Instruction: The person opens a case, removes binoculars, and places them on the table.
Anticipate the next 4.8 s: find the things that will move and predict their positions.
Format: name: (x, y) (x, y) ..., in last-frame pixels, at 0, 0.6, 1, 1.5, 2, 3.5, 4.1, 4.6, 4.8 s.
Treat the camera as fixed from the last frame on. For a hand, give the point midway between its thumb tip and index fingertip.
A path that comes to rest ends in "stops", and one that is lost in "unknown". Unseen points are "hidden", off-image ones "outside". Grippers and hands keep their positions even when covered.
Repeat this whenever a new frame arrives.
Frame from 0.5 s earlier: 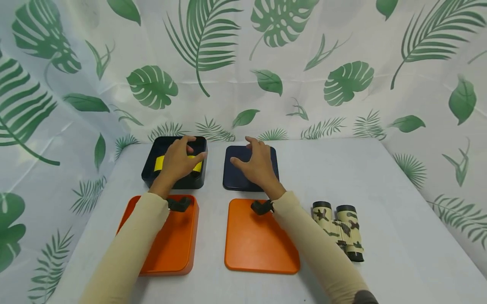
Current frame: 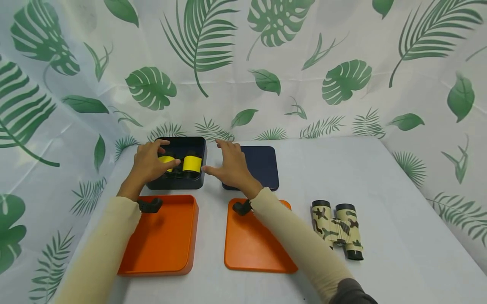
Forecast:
yellow and black binoculars: (180, 165) (178, 166) (179, 165) (178, 163) (176, 163) (199, 157) (233, 163) (260, 164) (270, 163)
left hand: (183, 152) (174, 157) (174, 159) (174, 159) (172, 159) (193, 153) (228, 157) (255, 157) (265, 156)
right hand: (218, 153) (198, 156) (197, 159) (198, 158) (199, 159) (226, 152) (260, 160) (287, 160) (298, 161)

